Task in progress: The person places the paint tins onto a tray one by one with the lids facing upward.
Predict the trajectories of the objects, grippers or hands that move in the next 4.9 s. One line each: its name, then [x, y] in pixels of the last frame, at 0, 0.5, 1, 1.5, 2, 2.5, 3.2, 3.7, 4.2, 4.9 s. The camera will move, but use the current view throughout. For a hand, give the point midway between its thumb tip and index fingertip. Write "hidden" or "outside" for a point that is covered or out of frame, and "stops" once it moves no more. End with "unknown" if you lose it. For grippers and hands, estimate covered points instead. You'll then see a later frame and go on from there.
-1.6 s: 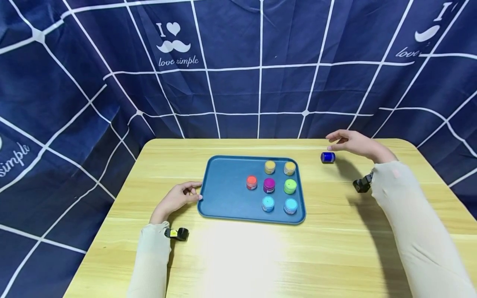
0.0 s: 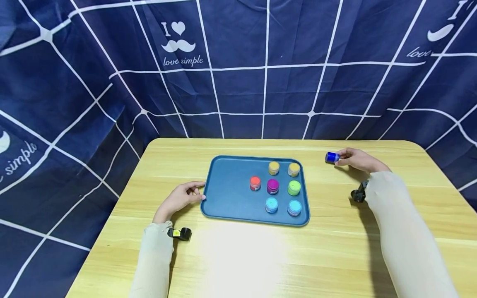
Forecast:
dark blue paint tin: [332, 157] [331, 157] [335, 157] [328, 155] [312, 155] [294, 161] [273, 175] [259, 189] [255, 198] [252, 203]
right hand: [344, 159] [344, 160] [347, 158] [341, 156] [325, 156] [307, 162] [284, 175] [268, 189] [262, 199] [259, 204]

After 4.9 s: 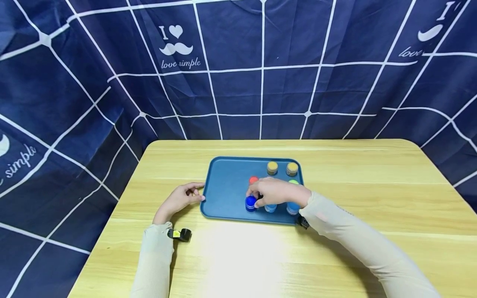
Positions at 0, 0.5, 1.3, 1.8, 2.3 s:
right hand: [258, 204] [264, 192] [312, 163] [326, 160] [328, 162]

